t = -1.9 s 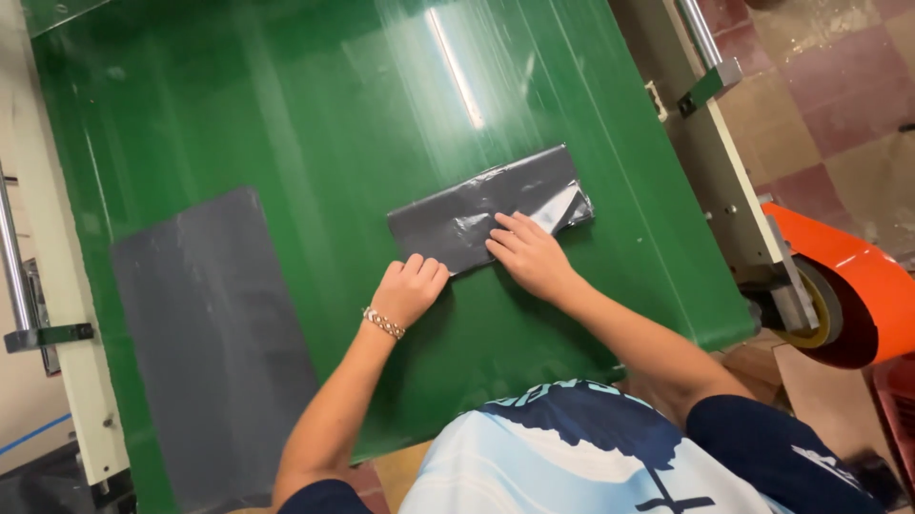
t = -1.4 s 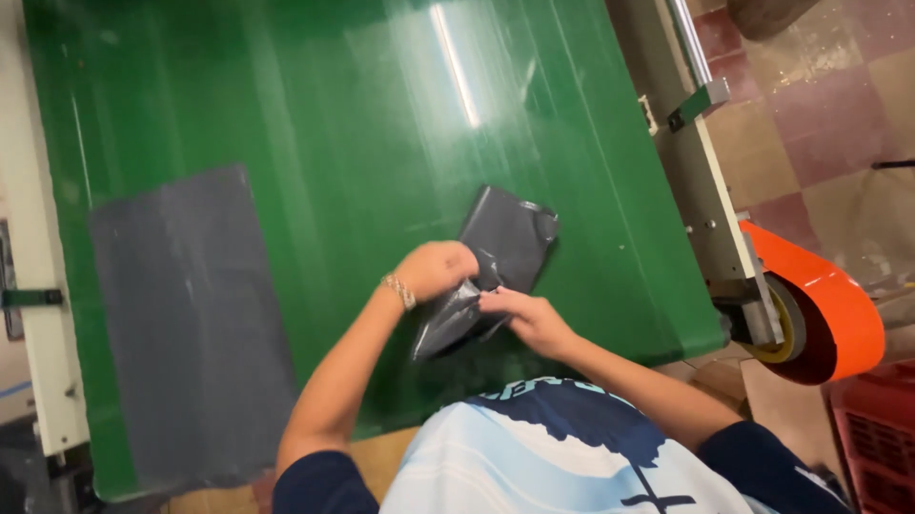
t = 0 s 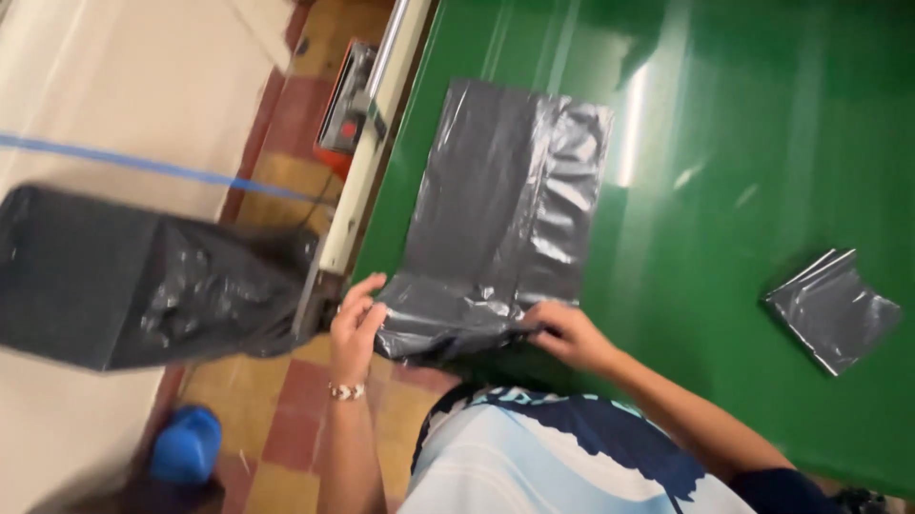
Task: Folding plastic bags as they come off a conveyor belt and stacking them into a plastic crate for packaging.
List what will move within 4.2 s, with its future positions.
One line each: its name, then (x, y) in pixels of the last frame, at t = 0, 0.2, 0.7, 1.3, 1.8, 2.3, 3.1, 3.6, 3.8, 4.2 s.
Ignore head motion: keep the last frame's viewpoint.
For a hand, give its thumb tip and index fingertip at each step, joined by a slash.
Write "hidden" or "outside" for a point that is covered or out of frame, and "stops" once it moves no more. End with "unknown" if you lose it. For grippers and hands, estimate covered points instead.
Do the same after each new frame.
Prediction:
black plastic bag: (500, 221) (511, 198) (526, 182) (500, 198) (513, 212) (534, 251) (591, 276) (848, 313) (827, 308) (805, 300)
left hand: (382, 305)/(382, 319) (416, 143)/(423, 148) (471, 136)/(461, 106) (407, 121)/(445, 145) (456, 247)/(452, 223) (493, 313)/(475, 303) (601, 261)/(587, 256) (849, 290)/(823, 278) (834, 290)/(813, 276) (790, 277)/(778, 257)
right hand: (525, 337)/(522, 330) (582, 202)/(578, 197) (593, 121)/(624, 105) (572, 226)/(572, 210) (567, 257)/(572, 253) (492, 307)/(492, 295) (615, 288)/(620, 283) outside (885, 327)/outside (881, 323)/outside

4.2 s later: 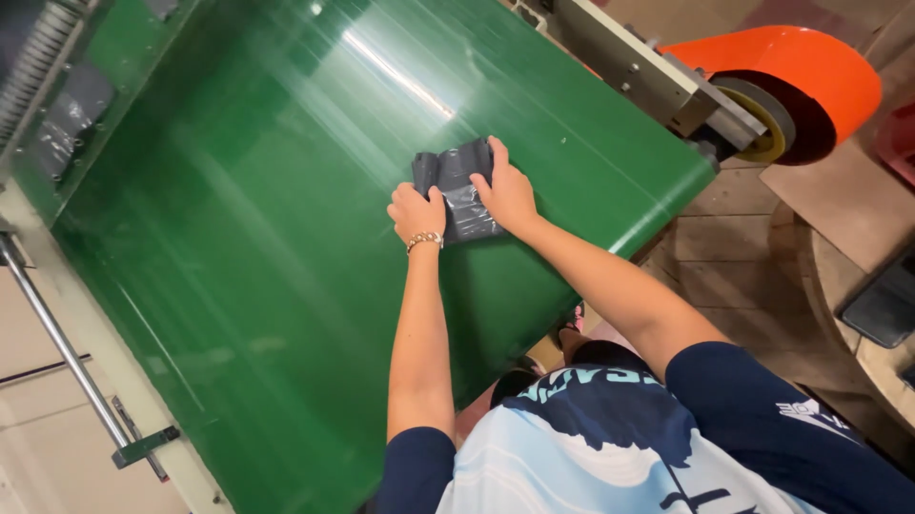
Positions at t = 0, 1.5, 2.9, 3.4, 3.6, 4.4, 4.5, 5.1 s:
black plastic bag: (460, 190) outside outside outside outside outside outside hidden
black plastic bag: hidden hidden (504, 269) (441, 226) (434, 233) (421, 210) (415, 207) (372, 177)
left hand: (434, 191)/(414, 191) outside (653, 311)/(647, 297) (444, 247)/(440, 249) (448, 251)/(445, 251) (559, 301)/(552, 252) (560, 304)/(553, 251) (294, 230)/(342, 217)
right hand: (474, 177)/(492, 138) outside (857, 353)/(855, 340) (609, 259)/(620, 244) (604, 247)/(617, 239) (609, 245)/(615, 225) (593, 252)/(597, 215) (387, 65)/(375, 75)

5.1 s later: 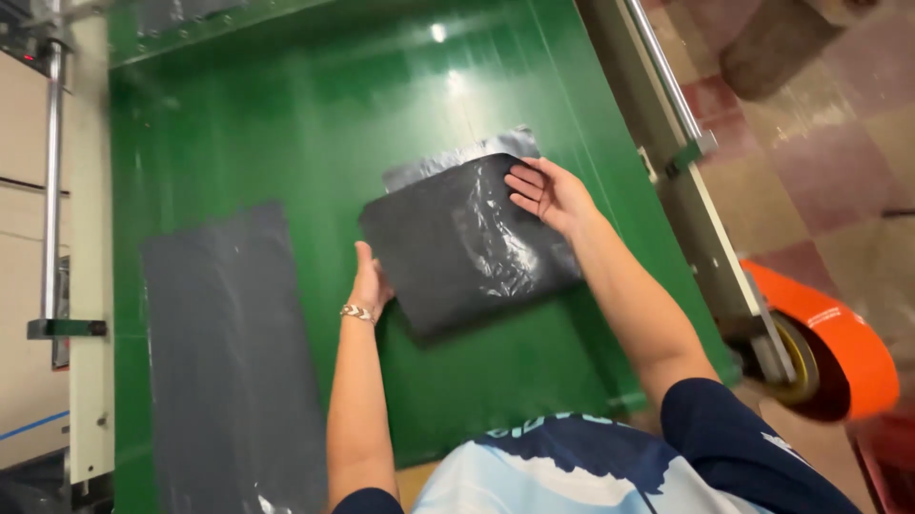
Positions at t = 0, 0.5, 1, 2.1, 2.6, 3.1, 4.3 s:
black plastic bag: (469, 240) (484, 217) (478, 218) (481, 252) (504, 303) (515, 290) (515, 290)
black plastic bag: (232, 364) (232, 364) (232, 364) (232, 364) (232, 364) (232, 364) (242, 329)
left hand: (364, 237)/(405, 245) (410, 238)/(401, 237) (414, 213)/(440, 216) (459, 306)/(431, 258) (496, 324)/(490, 333) (465, 310)/(439, 297) outside
right hand: (539, 159)/(524, 160) (515, 148)/(519, 113) (517, 161)/(516, 144) (526, 235)/(540, 191) (526, 357)/(509, 333) (560, 315)/(569, 299) (270, 430)/(264, 424)

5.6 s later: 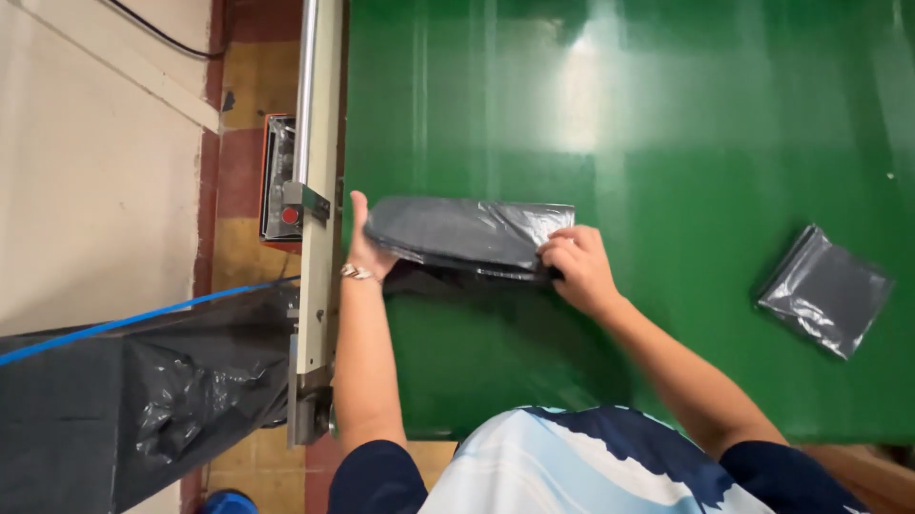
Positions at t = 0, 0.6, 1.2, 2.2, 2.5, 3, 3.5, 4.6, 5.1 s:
black plastic bag: (469, 240) (474, 255) (467, 237) (499, 263) (660, 261) (743, 258) (793, 289) outside outside
left hand: (356, 193)/(395, 207) (481, 267)/(450, 225) (425, 292)/(411, 297) (523, 268)/(512, 263) (742, 296)/(734, 288) (810, 264)/(794, 258) (910, 316)/(904, 300) outside outside
right hand: (553, 274)/(546, 265) (470, 279)/(485, 224) (459, 323)/(445, 268) (557, 301)/(543, 295) (780, 308)/(786, 290) (871, 296)/outside (906, 342)/outside outside outside

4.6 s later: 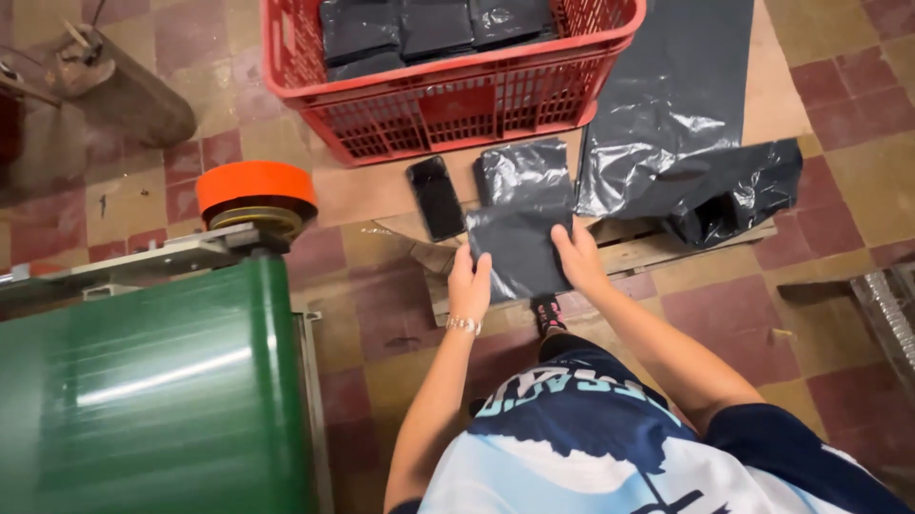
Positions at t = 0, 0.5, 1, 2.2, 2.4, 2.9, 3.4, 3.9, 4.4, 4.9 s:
black plastic bag: (520, 250) (533, 177) (532, 173) hidden hidden hidden hidden hidden hidden hidden
stack of folded black bags: hidden (529, 188) (529, 188) (543, 195) (566, 173) (534, 85) outside outside stops
stack of folded black bags: hidden hidden hidden hidden (519, 178) (519, 178) (519, 178) (519, 178) (524, 185) (560, 56)
left hand: (488, 251)/(470, 240) (512, 176)/(484, 153) (543, 145)/(501, 135) (517, 186)/(497, 180) (549, 175)/(532, 175) (493, 90)/(462, 71) (455, 248)/(446, 242) (486, 220)/(479, 220) (501, 186)/(476, 192) (521, 106)/(506, 97)
right hand: (555, 221)/(554, 212) (559, 162)/(566, 166) (549, 178)/(562, 181) (567, 199)/(575, 179) (570, 182)/(572, 165) (561, 86)/(554, 70) outside outside (568, 74)/(566, 89) (564, 108)/(566, 52)

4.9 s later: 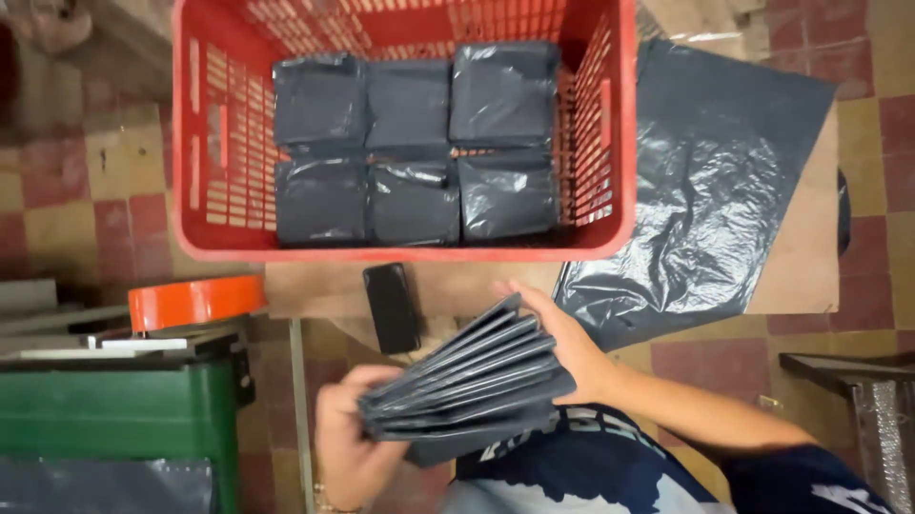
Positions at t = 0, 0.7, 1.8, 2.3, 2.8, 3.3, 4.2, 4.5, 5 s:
stack of folded black bags: (469, 383) (503, 187) (256, 321) hidden hidden hidden hidden hidden hidden
black plastic bag: (103, 487) (103, 487) (103, 487) outside outside (146, 502) outside outside outside
left hand: (420, 412)/(410, 385) (461, 174)/(443, 162) outside outside outside outside outside outside outside
right hand: (497, 361)/(516, 282) (517, 177)/(545, 132) (276, 443)/(279, 430) (186, 480)/(195, 437) outside outside/(47, 486) outside (138, 499)/(122, 509) outside

